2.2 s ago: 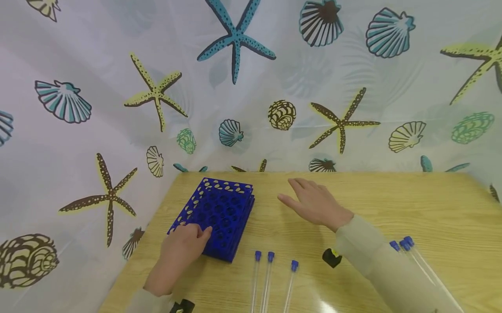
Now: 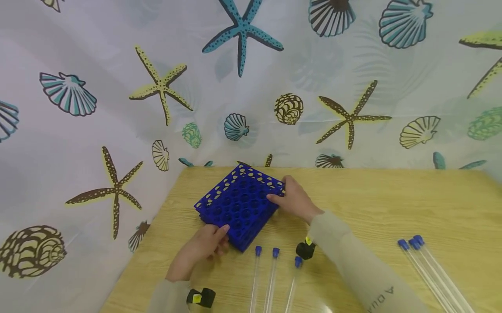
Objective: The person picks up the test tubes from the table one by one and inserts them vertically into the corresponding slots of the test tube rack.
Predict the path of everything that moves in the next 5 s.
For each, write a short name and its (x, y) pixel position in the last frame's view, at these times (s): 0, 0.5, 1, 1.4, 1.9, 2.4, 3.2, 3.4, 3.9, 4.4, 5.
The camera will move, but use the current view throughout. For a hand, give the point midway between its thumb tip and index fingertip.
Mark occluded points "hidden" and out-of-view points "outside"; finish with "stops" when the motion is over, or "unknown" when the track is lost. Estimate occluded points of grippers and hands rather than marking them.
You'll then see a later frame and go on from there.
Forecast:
blue test tube rack: (240, 206) (253, 204) (264, 202) (275, 203) (286, 203) (294, 205) (304, 202) (308, 202) (320, 203) (331, 206) (337, 207)
left hand: (231, 231) (237, 227) (243, 220) (251, 215) (256, 214) (259, 214) (269, 204) (273, 202) (289, 205) (297, 204) (298, 211)
right hand: (276, 186) (286, 188) (299, 192) (310, 198) (325, 202) (331, 204) (339, 206) (343, 207) (356, 212) (367, 216) (373, 217)

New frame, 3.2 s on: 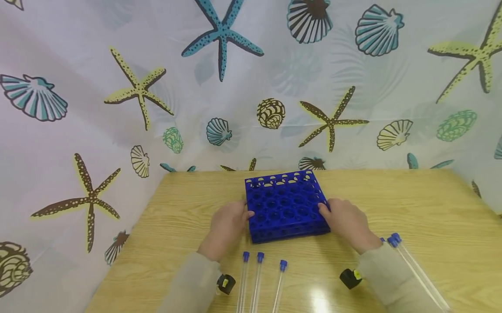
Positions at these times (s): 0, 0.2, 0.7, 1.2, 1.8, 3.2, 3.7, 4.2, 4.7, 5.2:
blue test tube rack: (286, 206) (290, 205) (302, 207) (312, 208) (318, 209) stops
clear test tube with blue cap: (422, 273) (422, 273) (422, 273) (422, 273) (422, 273) (422, 273) (422, 273) (422, 273) (427, 282) (428, 279)
left hand: (253, 209) (257, 206) (272, 208) (280, 207) (281, 215) (282, 224) stops
right hand: (321, 208) (325, 209) (337, 213) (348, 218) (353, 218) (364, 212) (392, 223) (399, 242) (400, 245) (404, 239)

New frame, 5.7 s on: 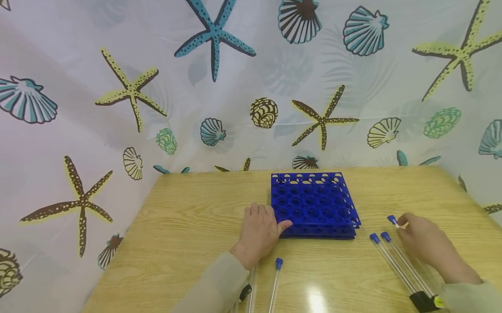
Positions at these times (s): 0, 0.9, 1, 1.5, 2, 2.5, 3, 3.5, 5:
clear test tube with blue cap: (415, 254) (400, 231) (398, 228) (379, 204) (367, 199) (361, 203) (358, 207) stops
right hand: (392, 222) (379, 197) (380, 195) (376, 186) (368, 185) (362, 189) (358, 193) (357, 196) (375, 199)

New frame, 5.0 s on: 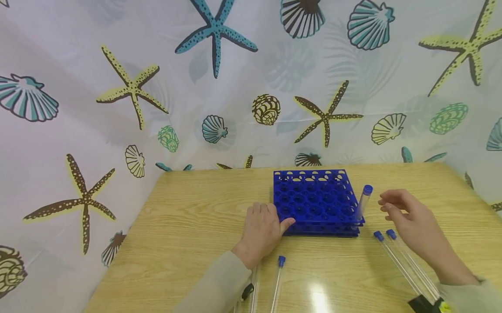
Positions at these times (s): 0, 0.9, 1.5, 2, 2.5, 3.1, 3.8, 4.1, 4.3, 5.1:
clear test tube with blue cap: (417, 270) (417, 270) (417, 270) (419, 270) (420, 269) (418, 261) (400, 230) (392, 217) (387, 209) (374, 188)
right hand: (379, 197) (396, 218) (392, 235) (392, 243) (394, 243) (396, 231) (383, 204) (380, 194) (378, 190) (372, 176)

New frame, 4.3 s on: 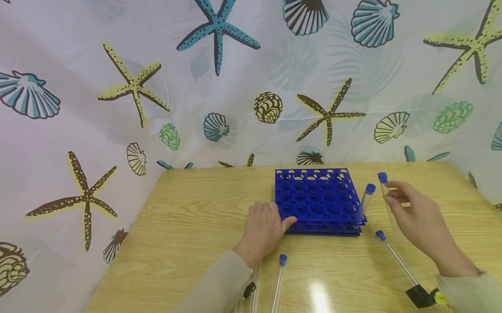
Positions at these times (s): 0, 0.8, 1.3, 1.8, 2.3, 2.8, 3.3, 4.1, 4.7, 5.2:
clear test tube with blue cap: (390, 209) (377, 187) (369, 183) (364, 185) (360, 189) (357, 196) stops
right hand: (381, 190) (375, 175) (369, 172) (363, 176) (360, 178) (356, 185) (356, 187) (372, 194) (382, 209) (388, 223)

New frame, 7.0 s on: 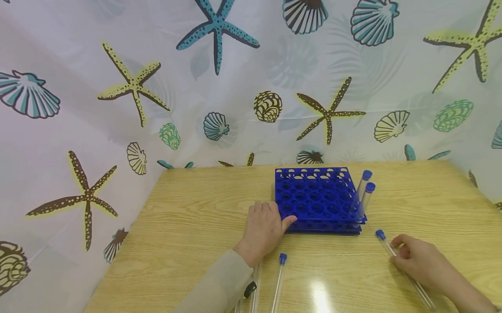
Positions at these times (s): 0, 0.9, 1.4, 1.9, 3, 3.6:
clear test tube with blue cap: (406, 270) (400, 250) (395, 233) (384, 211) (367, 173) (359, 171)
right hand: (384, 246) (382, 227) (379, 210) (370, 192) (368, 164) (360, 164)

